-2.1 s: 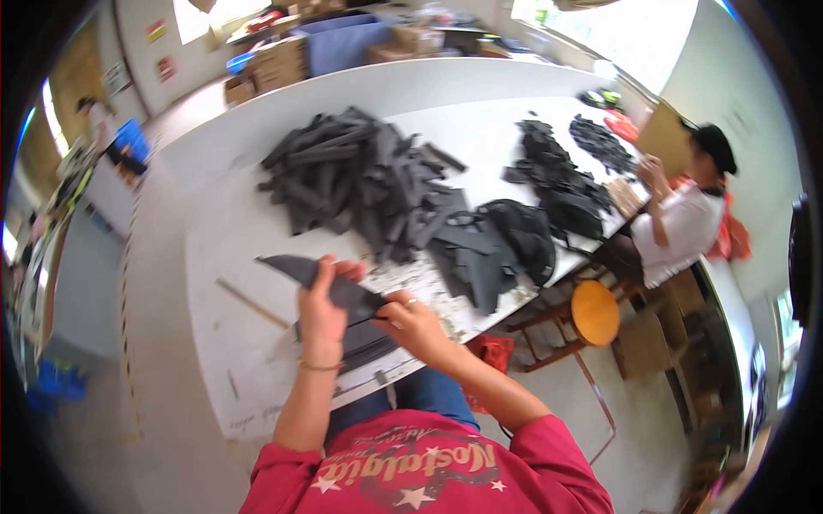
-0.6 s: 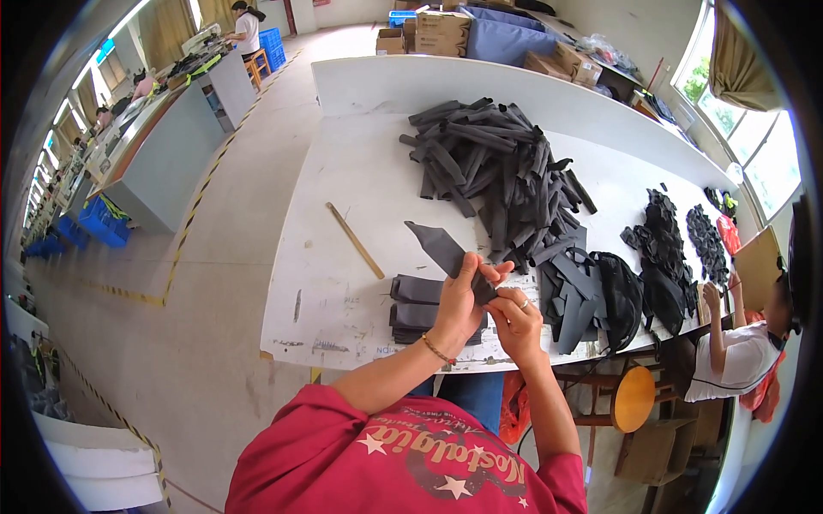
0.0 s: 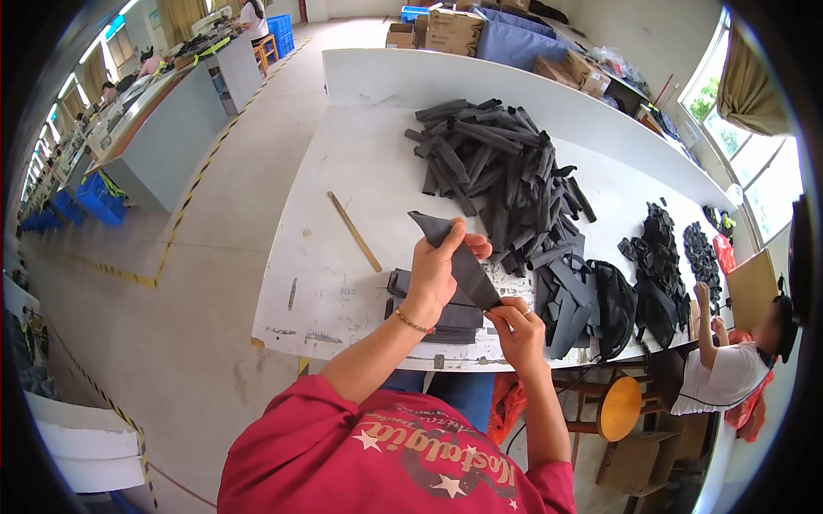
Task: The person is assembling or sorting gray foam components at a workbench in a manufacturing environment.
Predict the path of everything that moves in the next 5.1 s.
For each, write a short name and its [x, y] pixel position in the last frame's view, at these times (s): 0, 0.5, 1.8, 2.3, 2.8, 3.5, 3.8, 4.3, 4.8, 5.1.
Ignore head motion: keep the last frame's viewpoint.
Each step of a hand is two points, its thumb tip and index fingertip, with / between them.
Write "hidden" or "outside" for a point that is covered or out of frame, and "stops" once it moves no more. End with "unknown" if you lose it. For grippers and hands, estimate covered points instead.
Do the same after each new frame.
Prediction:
gray fabric sleeve: [459, 261] [461, 266] [453, 266] [449, 265] [444, 259] [442, 258] [450, 264] [448, 270] [464, 261] [473, 257]
left hand: [456, 221]/[466, 225] [464, 238]/[472, 250] [458, 238]/[466, 253] unknown
right hand: [489, 316]/[495, 313] [487, 313]/[493, 311] [482, 315]/[488, 312] [480, 310]/[486, 308] [472, 301]/[476, 296] [481, 282]/[476, 280] [493, 289]/[493, 284] [483, 301]/[487, 296] [489, 308]/[493, 297] [502, 293]/[495, 283]

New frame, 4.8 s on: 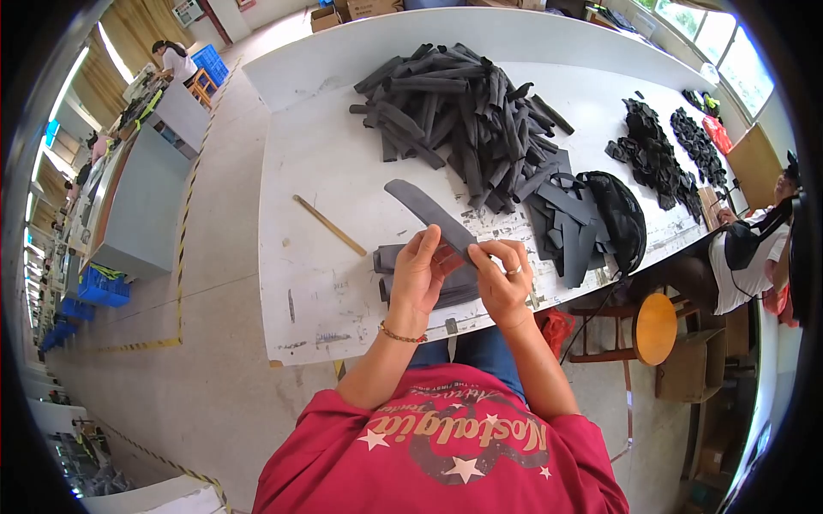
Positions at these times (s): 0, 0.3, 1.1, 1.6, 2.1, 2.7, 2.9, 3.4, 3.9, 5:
gray fabric sleeve: [435, 220] [444, 212] [469, 215] [449, 231] [461, 255] [463, 263] [458, 266] [452, 272] [429, 261] [421, 254]
left hand: [432, 226]/[442, 227] [441, 224]/[445, 230] [470, 262]/[470, 273] [449, 230]/[449, 241] [455, 248]/[457, 246] [453, 249]/[459, 256] [451, 236]/[460, 237] [459, 231]/[472, 232] [415, 215]/[426, 216] [399, 245]/[389, 243]
right hand: [478, 260]/[475, 248] [487, 239]/[479, 231] [490, 242]/[483, 243] [476, 254]/[468, 255] [480, 251]/[476, 250] [473, 256]/[476, 261] [470, 258]/[471, 263] [462, 248]/[460, 250] [469, 257]/[466, 253] [465, 239]/[471, 238]

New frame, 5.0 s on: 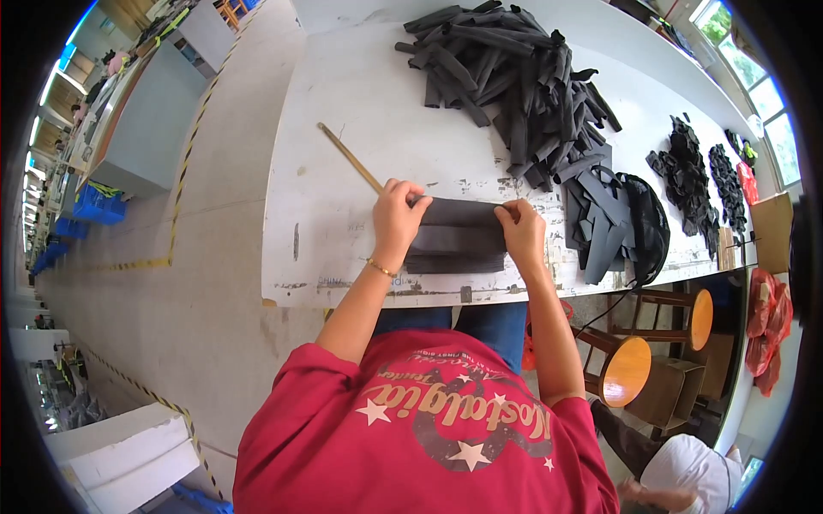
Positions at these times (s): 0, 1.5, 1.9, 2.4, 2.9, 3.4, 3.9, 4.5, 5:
gray fabric sleeve: [457, 213] [486, 217] stops
gray fabric sleeve: hidden [452, 142] [475, 159] [476, 155] [480, 159] [470, 156] [450, 150] [450, 156] [464, 163]
flat dark gray foam strip: hidden [541, 212] [520, 210] [527, 195] [544, 198] hidden hidden hidden hidden
left hand: [430, 197]/[419, 193] [464, 141]/[468, 145] [487, 155]/[493, 157] [480, 148]/[489, 150] [495, 158]/[504, 157] [517, 170]/[531, 175] [495, 159]/[515, 161] [487, 155]/[506, 155] [474, 137]/[493, 132]
right hand: [499, 207]/[505, 207] [532, 231]/[550, 222] [510, 222]/[518, 197] [537, 216]/[543, 193] [542, 211]/[547, 188] [514, 227]/[530, 210] [517, 225]/[524, 218] [509, 222]/[520, 213] [515, 238]/[526, 233]

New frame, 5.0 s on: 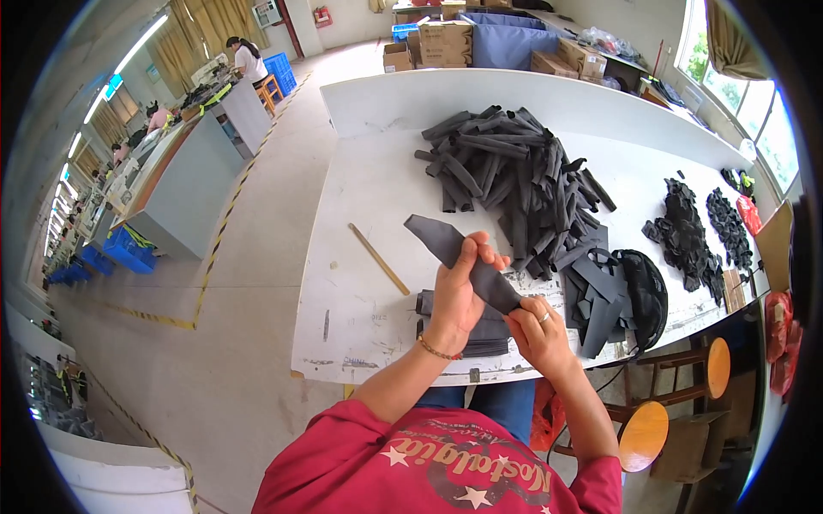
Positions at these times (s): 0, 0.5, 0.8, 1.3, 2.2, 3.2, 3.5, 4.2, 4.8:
gray fabric sleeve: [463, 261] [459, 260] [456, 259] [455, 257] [481, 281] [493, 306] [490, 314] [478, 307] [462, 328]
left hand: [468, 240]/[484, 234] [464, 248]/[485, 244] [466, 249]/[483, 245] [449, 238]/[466, 229] [438, 257]/[443, 256] [484, 297]/[490, 299] [480, 294]/[481, 298] [448, 285]/[448, 289] [431, 333]/[420, 334]
right hand: [509, 319]/[516, 313] [509, 314]/[514, 307] [505, 310]/[510, 304] [504, 291]/[514, 286] [533, 293]/[525, 285] [511, 308]/[504, 298] [503, 318]/[498, 313] [507, 321]/[506, 321] [497, 326]/[514, 314]

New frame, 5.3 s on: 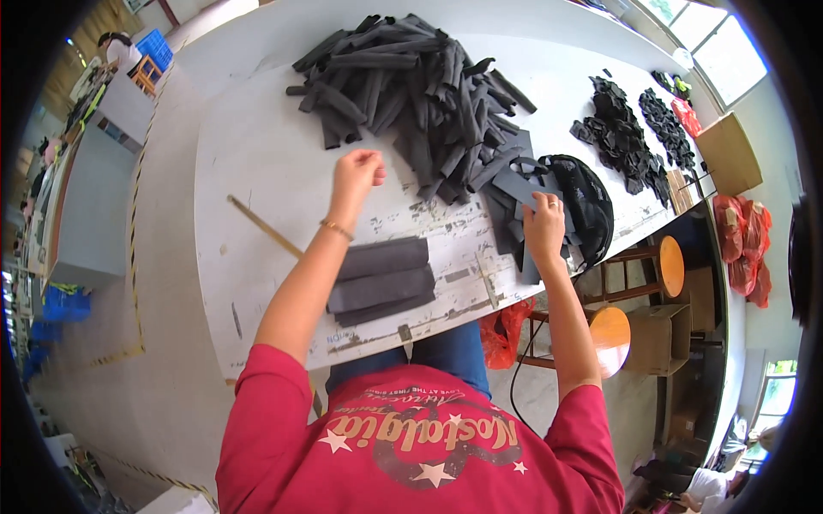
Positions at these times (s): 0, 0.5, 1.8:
gray fabric sleeve: [419, 157] [412, 162] [365, 211]
flat dark gray foam strip: [519, 189] [518, 185] [429, 236]
left hand: [379, 154]/[382, 157] [407, 171]/[405, 174] [375, 204]/[380, 199]
right hand: [527, 206]/[536, 198] [516, 208]/[520, 201] [452, 253]/[446, 231]

